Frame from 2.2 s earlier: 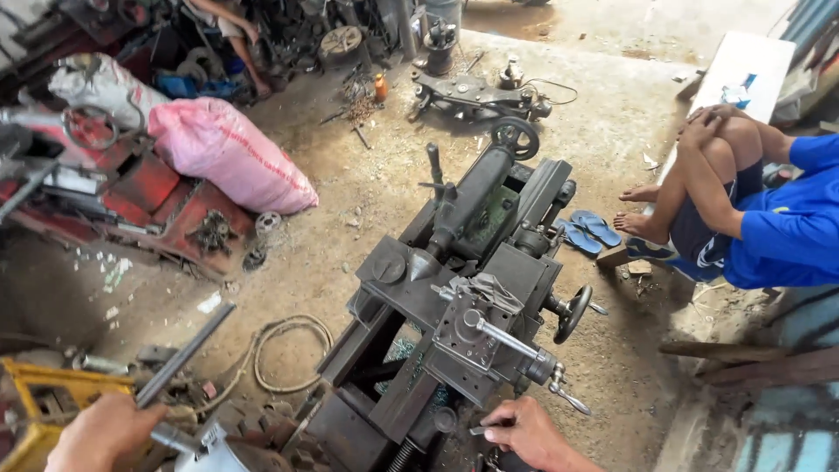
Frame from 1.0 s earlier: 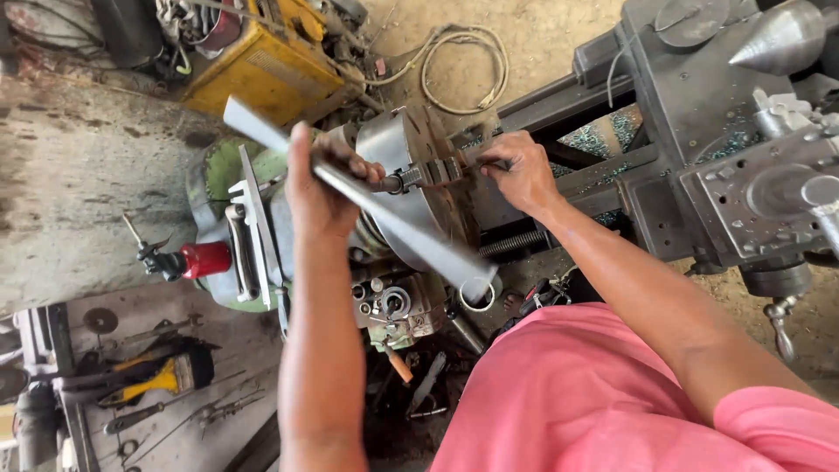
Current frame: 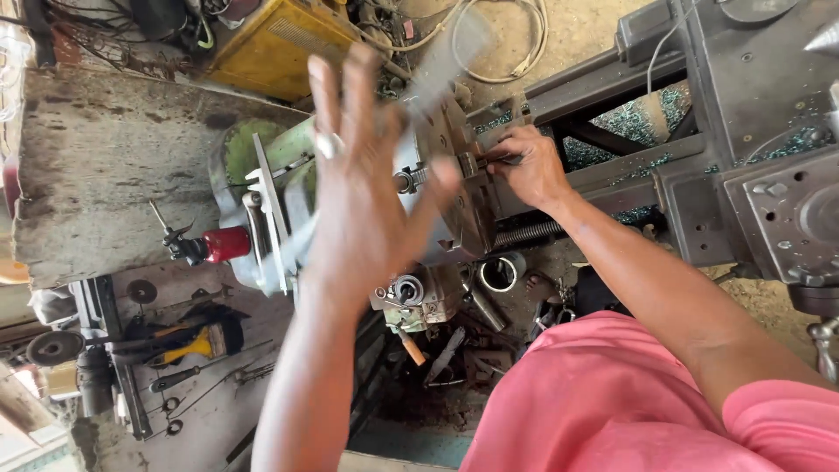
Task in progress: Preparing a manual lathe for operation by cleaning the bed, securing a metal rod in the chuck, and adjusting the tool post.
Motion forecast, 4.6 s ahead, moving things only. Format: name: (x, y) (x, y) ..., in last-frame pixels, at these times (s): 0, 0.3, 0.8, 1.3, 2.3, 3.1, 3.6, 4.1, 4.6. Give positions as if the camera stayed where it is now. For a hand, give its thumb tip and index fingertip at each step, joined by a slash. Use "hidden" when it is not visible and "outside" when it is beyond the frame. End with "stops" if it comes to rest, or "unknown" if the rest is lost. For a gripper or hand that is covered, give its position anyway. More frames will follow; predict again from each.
T-handle chuck key: (387, 144) (364, 195) (346, 198) (344, 178) (410, 185) (364, 161) (330, 131) (345, 31) (336, 43)
left hand: (424, 170)/(393, 130) (323, 214)/(319, 210) (333, 197)/(309, 161) (365, 180)/(358, 148) (427, 196)/(435, 125) (384, 232)/(314, 182) (356, 138)/(325, 175) (356, 21)/(321, 57) (359, 36)/(311, 59)
right hand: (487, 167)/(483, 155) (485, 171)/(482, 159) (485, 173)/(484, 162) (484, 172)/(482, 163) (490, 173)/(486, 165) (523, 162)/(517, 147) (560, 205)/(560, 194) (603, 283)/(604, 278) (619, 269)/(621, 261)

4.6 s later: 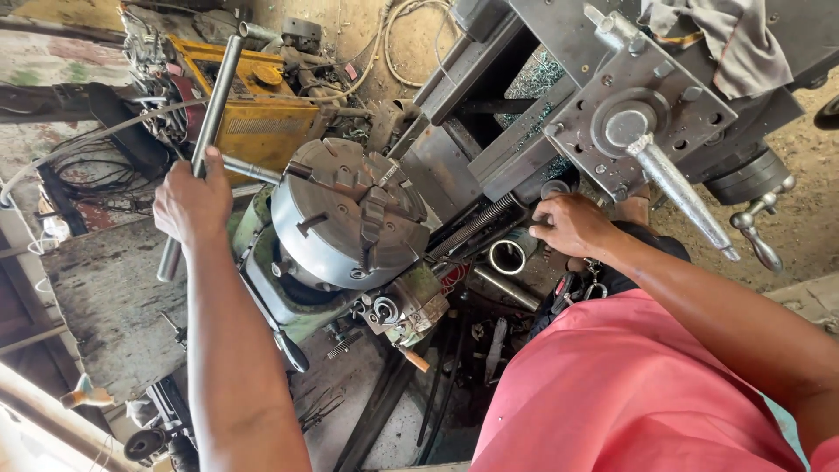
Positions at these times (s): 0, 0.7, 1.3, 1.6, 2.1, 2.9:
T-handle chuck key: (201, 157) (394, 345) (227, 289) (255, 258) (297, 242) (251, 149)
left hand: (209, 147)/(193, 174) (392, 348)/(382, 343) (222, 300)/(245, 316) (219, 277)/(240, 292) (265, 289)/(246, 284) (223, 198)/(196, 204)
right hand: (530, 231)/(536, 221) (476, 230)/(484, 223) (477, 233)/(484, 232) (395, 190)/(397, 184) (221, 267)/(209, 192) (216, 208)/(233, 171)

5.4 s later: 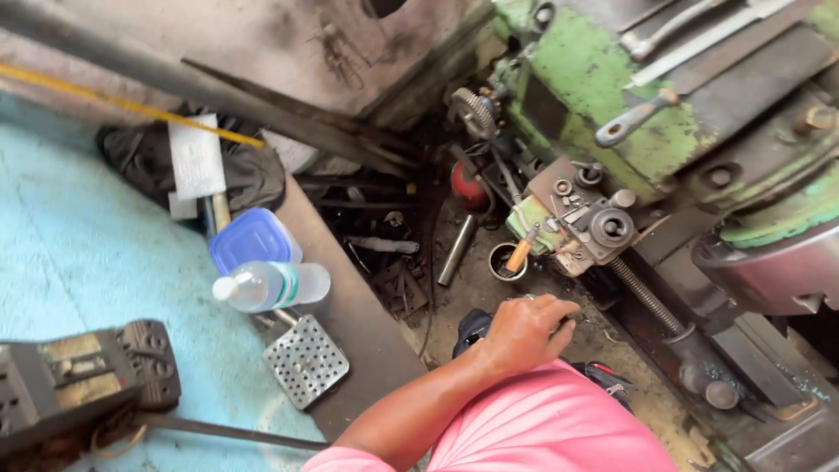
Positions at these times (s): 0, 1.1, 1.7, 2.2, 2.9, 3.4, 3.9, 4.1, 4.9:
steel ratchet wrench: (675, 29) outside outside outside outside outside outside outside outside
left hand: (571, 323)/(573, 310) (670, 11)/(643, 8) outside outside outside outside outside outside outside

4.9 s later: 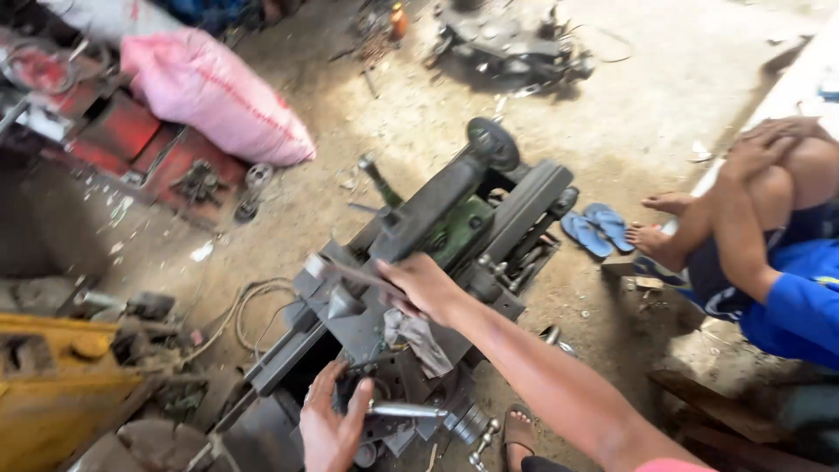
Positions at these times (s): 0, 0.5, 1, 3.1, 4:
steel ratchet wrench: (357, 277) (548, 360) (519, 376) hidden outside
left hand: (361, 376)/(337, 356) (368, 388)/(356, 375) outside/(378, 461) outside outside
right hand: (380, 262)/(389, 306) (562, 369)/(562, 390) (534, 389)/(540, 413) unknown

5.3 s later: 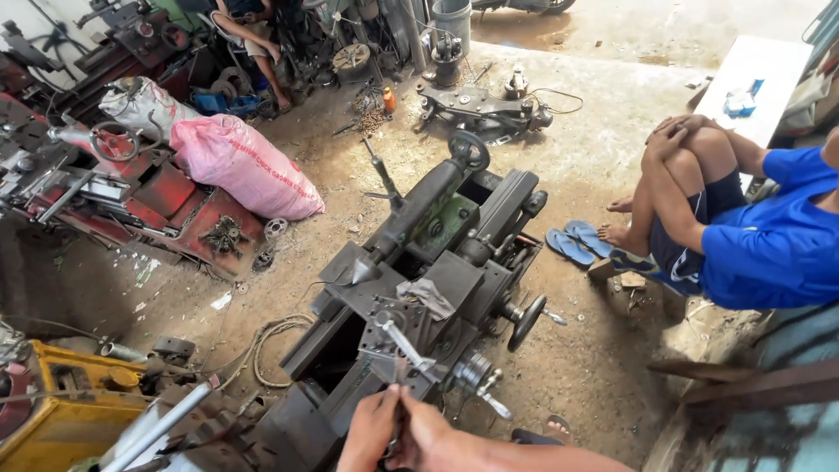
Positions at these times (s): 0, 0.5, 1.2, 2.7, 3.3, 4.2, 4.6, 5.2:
steel ratchet wrench: (399, 380) (391, 391) (432, 334) (336, 389) (350, 366) (356, 361) stops
left hand: (397, 386)/(401, 408) (393, 385)/(398, 406) (455, 329)/(465, 341) (374, 340)/(382, 335) (365, 345)/(362, 347) (355, 368)/(338, 375) stops
right hand: (403, 384)/(380, 411) (388, 391)/(382, 423) (457, 313)/(466, 329) (337, 396)/(322, 397) (369, 380)/(357, 377) (372, 351)/(342, 358) (371, 355)/(335, 368) (375, 355)/(361, 373)

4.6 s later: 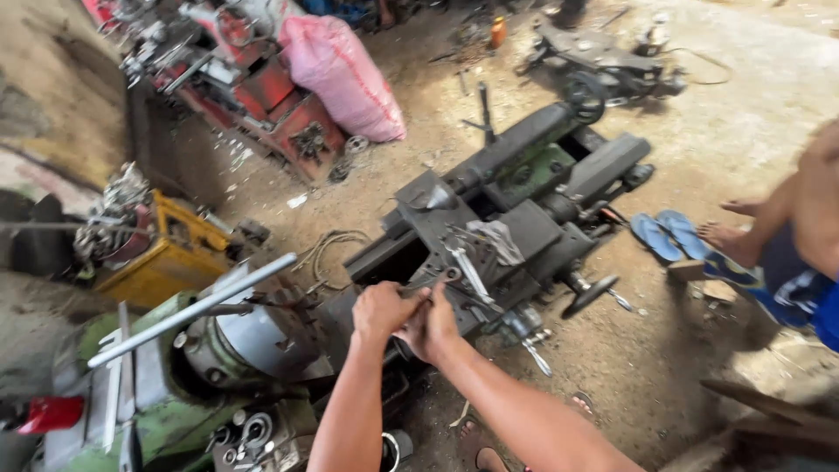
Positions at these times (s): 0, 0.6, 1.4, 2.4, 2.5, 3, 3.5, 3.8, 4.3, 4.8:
steel ratchet wrench: (426, 287) (425, 283) (431, 282) (472, 303) (473, 297) (491, 271) (517, 283) (569, 327) (618, 334) (553, 228)
left hand: (424, 289)/(404, 295) (428, 286)/(407, 292) (422, 295)/(413, 293) (458, 339)/(457, 332) (455, 338)/(457, 331) (436, 304)/(433, 292) (458, 280)/(452, 269) (461, 272)/(453, 273) (447, 264)/(437, 258) (452, 265)/(442, 265)
right hand: (438, 280)/(400, 283) (441, 281)/(426, 293) (411, 278)/(397, 291) (473, 335)/(475, 326) (474, 328)/(478, 321) (512, 273)/(511, 271) (538, 284)/(536, 281) (595, 338)/(592, 346) (638, 355)/(635, 349) (563, 251)/(561, 249)

